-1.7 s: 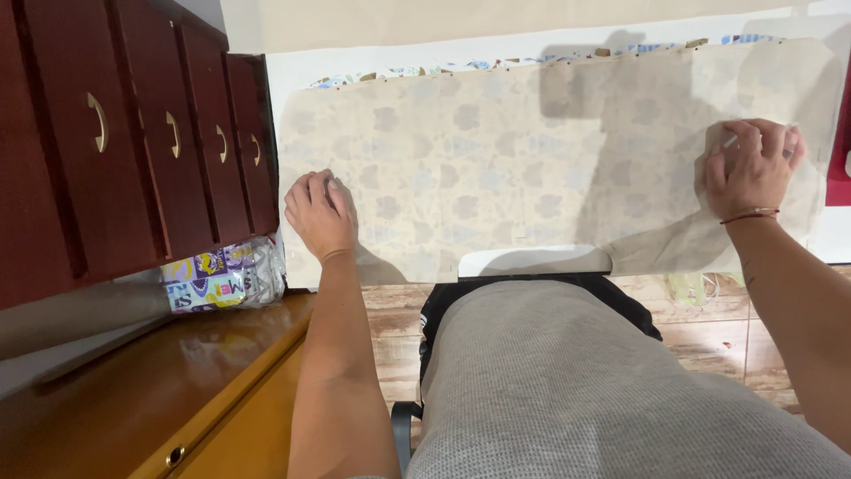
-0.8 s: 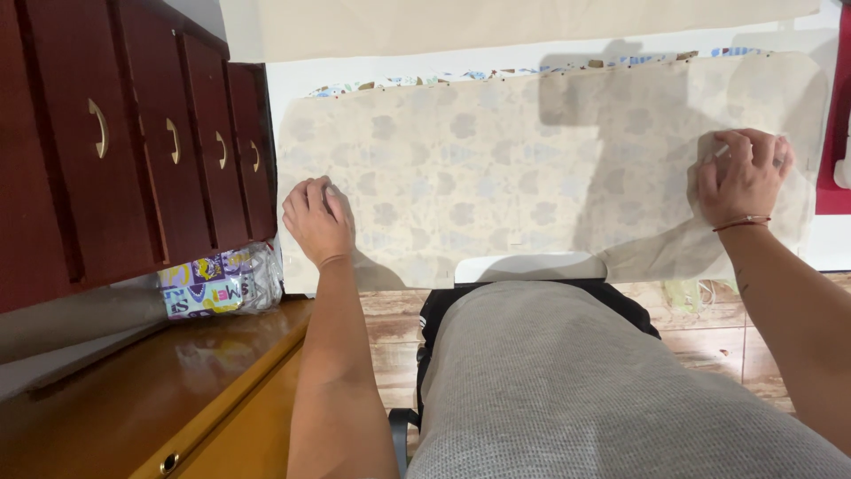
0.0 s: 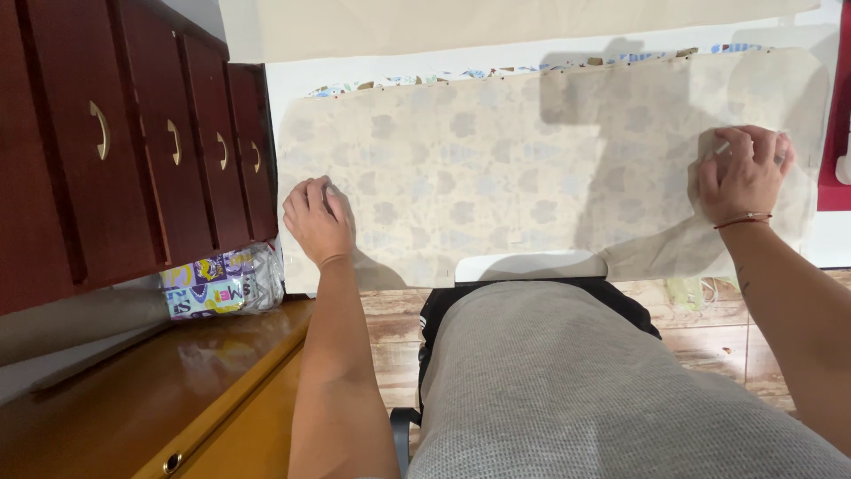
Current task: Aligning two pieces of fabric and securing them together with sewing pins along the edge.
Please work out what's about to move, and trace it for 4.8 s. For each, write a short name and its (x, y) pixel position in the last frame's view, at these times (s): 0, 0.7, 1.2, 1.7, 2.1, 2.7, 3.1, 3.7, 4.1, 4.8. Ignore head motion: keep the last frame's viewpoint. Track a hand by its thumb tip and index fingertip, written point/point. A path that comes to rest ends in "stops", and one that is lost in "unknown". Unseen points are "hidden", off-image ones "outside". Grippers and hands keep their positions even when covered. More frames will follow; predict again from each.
cream fabric piece with notch: (532, 165) (532, 165) (532, 165) (532, 165) (532, 165) (532, 165) (532, 165) (533, 165) (519, 178) (519, 178)
left hand: (326, 191)/(327, 182) (325, 191)/(328, 182) (325, 191)/(327, 182) (326, 191)/(328, 182) (326, 191)/(328, 182) (326, 190)/(328, 181) (326, 190)/(328, 180) (323, 189)/(319, 168) stops
right hand: (719, 160)/(720, 137) (718, 156)/(720, 136) (718, 157)/(721, 137) (718, 157)/(720, 137) (718, 158)/(720, 136) (719, 158)/(720, 136) (718, 158)/(719, 136) (708, 158)/(714, 138) (695, 164)/(710, 136) (657, 109)/(658, 89)

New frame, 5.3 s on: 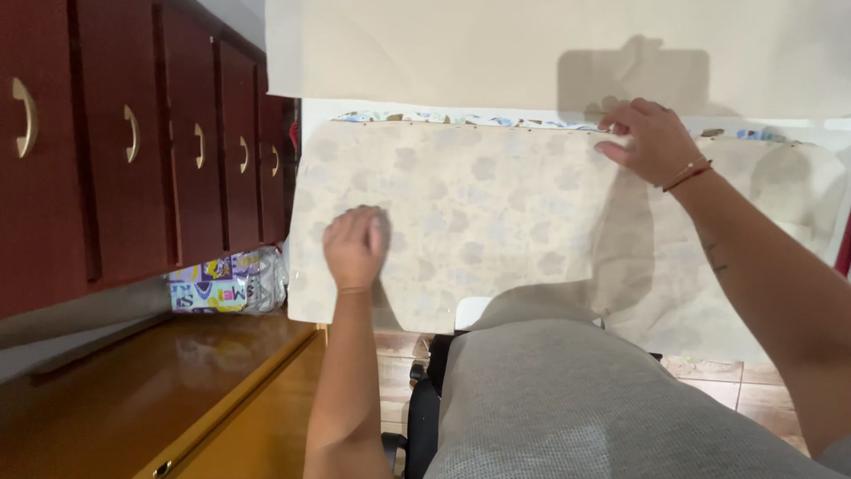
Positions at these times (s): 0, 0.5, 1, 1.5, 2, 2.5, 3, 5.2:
cream fabric piece with notch: (545, 224) (545, 224) (470, 220) (488, 223) (478, 219) (479, 239) (481, 238) (575, 215)
animal print fabric: (545, 125) (545, 125) (428, 132) (339, 137) (367, 142) (397, 147) (407, 140) (602, 131)
left hand: (372, 219)/(380, 209) (332, 217)/(279, 201) (315, 224)/(314, 214) (361, 244)/(335, 228) (367, 244)/(337, 224) (356, 247)/(359, 255) (352, 248)/(345, 246) unknown
right hand: (600, 148)/(604, 128) (476, 149)/(473, 131) (318, 190)/(318, 187) (341, 196)/(341, 190) (328, 217)/(326, 206) (306, 281)/(309, 280) (324, 275)/(319, 277) unknown

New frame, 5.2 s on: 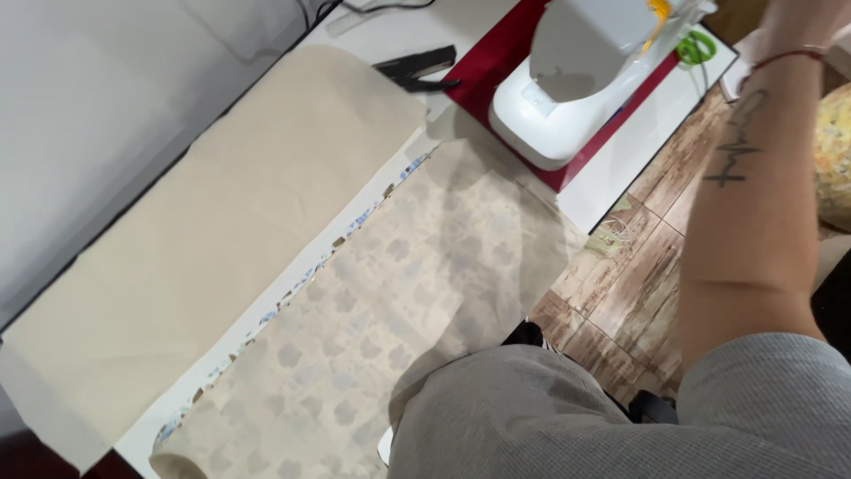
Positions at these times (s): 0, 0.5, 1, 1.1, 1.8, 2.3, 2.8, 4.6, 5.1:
cream fabric piece with notch: (372, 313) (366, 319) (379, 305) (381, 302) (366, 321) (352, 319) (351, 319) (387, 316) (372, 321)
animal print fabric: (326, 255) (307, 274) (322, 258) (325, 255) (325, 263) (440, 198) (441, 196) (478, 205) (477, 202)

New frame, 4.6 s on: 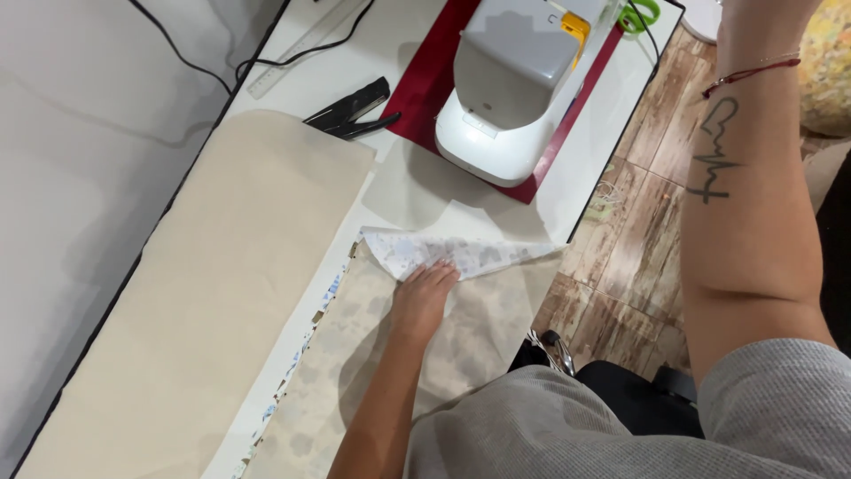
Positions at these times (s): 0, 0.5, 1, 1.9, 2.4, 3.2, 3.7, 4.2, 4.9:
cream fabric piece with notch: (386, 366) (369, 376) (343, 404) (363, 433) (358, 426) (358, 424) (392, 448) (408, 423) (379, 470)
animal print fabric: (439, 255) (432, 258) (348, 314) outside outside outside outside outside outside
left hand: (445, 285)/(457, 273) (445, 289)/(457, 276) (400, 365)/(398, 335) outside (379, 477)/(337, 472) outside/(332, 478) outside outside outside

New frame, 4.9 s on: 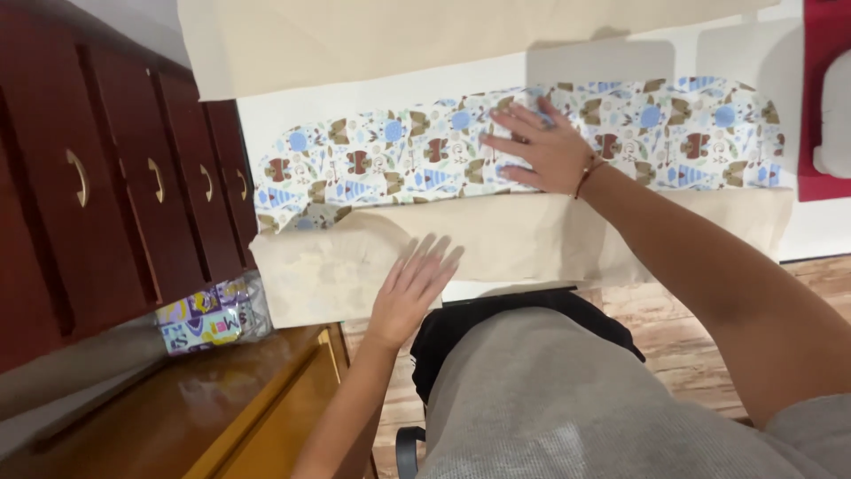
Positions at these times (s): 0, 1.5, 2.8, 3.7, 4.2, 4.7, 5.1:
cream fabric piece with notch: (519, 242) (522, 285) (576, 371) stops
animal print fabric: (512, 144) (533, 191) (581, 292) stops
plain cream fabric panel with rounded corners: (425, 32) (425, 32) (494, 0) (443, 175) (427, 231) (488, 232) (504, 200)
left hand: (447, 277)/(463, 257) (374, 189)/(355, 153) (380, 200)/(405, 109) unknown
right hand: (494, 172)/(480, 143) (668, 136)/(704, 84) (583, 180)/(531, 186) (577, 113)/(561, 112) (553, 169)/(534, 153) (777, 155)/(773, 146) (656, 120)/(666, 102)

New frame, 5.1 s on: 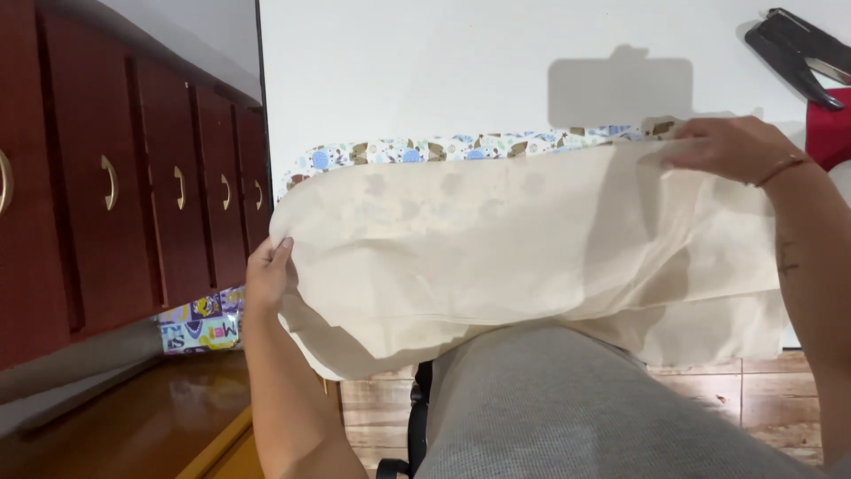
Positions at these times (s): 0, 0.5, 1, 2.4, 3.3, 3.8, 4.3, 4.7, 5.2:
cream fabric piece with notch: (678, 330) (678, 330) (678, 330) (678, 330) (563, 282) (547, 231) (544, 220) (531, 217) (520, 222)
plain cream fabric panel with rounded corners: (512, 239) (515, 225) (511, 226) (524, 227) (530, 166) (516, 104) (494, 77) (505, 85) (509, 91)
left hand: (288, 240)/(299, 236) (276, 226)/(280, 218) (272, 223)/(271, 222) (309, 205)/(297, 212) (283, 144)/(282, 152) (260, 72)/(268, 80) (225, 45)/(232, 65) (297, 76)/(280, 55) (483, 246)/(490, 231)
right hand: (662, 162)/(672, 147) (736, 138)/(757, 142) (748, 150)/(761, 139) (771, 160)/(788, 149) (773, 80)/(785, 51) (808, 11)/outside outside (740, 18)/outside (669, 239)/(683, 200)

